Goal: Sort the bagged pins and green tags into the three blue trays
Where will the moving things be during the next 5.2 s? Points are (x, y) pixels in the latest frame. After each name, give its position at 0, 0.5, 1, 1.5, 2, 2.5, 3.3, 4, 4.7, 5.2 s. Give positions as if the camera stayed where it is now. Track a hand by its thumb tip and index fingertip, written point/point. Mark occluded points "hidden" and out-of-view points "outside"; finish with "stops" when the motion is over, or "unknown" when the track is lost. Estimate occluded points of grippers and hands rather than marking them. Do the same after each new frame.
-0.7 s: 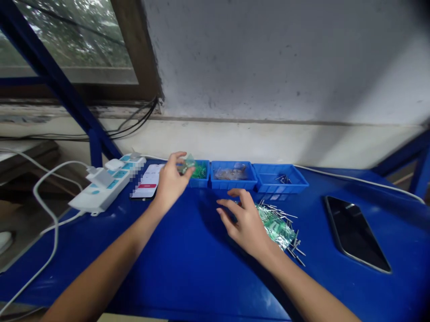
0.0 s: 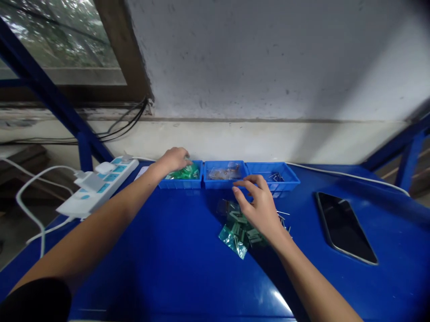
small bag of green tags: (234, 216) (234, 216) (226, 198) (212, 203) (207, 200) hidden hidden hidden hidden hidden
small clear bag of pins: hidden hidden hidden hidden hidden hidden (220, 206) (206, 197) hidden hidden
small bag of green tags: (233, 241) (233, 241) (233, 241) (233, 241) (233, 241) (233, 241) (233, 241) (233, 241) (230, 232) (210, 203)
left hand: (192, 164)/(190, 160) (202, 166)/(198, 161) (203, 199)/(211, 216) (207, 208)/(212, 206) (199, 195)/(208, 210) unknown
right hand: (236, 188)/(233, 186) (231, 202)/(229, 193) (232, 192)/(234, 198) (217, 202)/(219, 215) (217, 209)/(209, 203) (213, 213)/(206, 207) (227, 208)/(222, 194) (216, 203)/(215, 208) (242, 183)/(240, 183) (221, 196)/(221, 209)

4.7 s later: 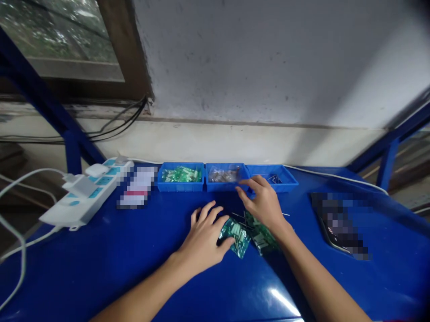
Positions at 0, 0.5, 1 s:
small bag of green tags: (236, 236) (217, 207) (213, 203)
left hand: (231, 239)/(230, 219) (207, 210)/(211, 214) (207, 197)/(212, 203)
right hand: (248, 186)/(246, 186) (228, 200)/(228, 212) (225, 212)/(216, 203)

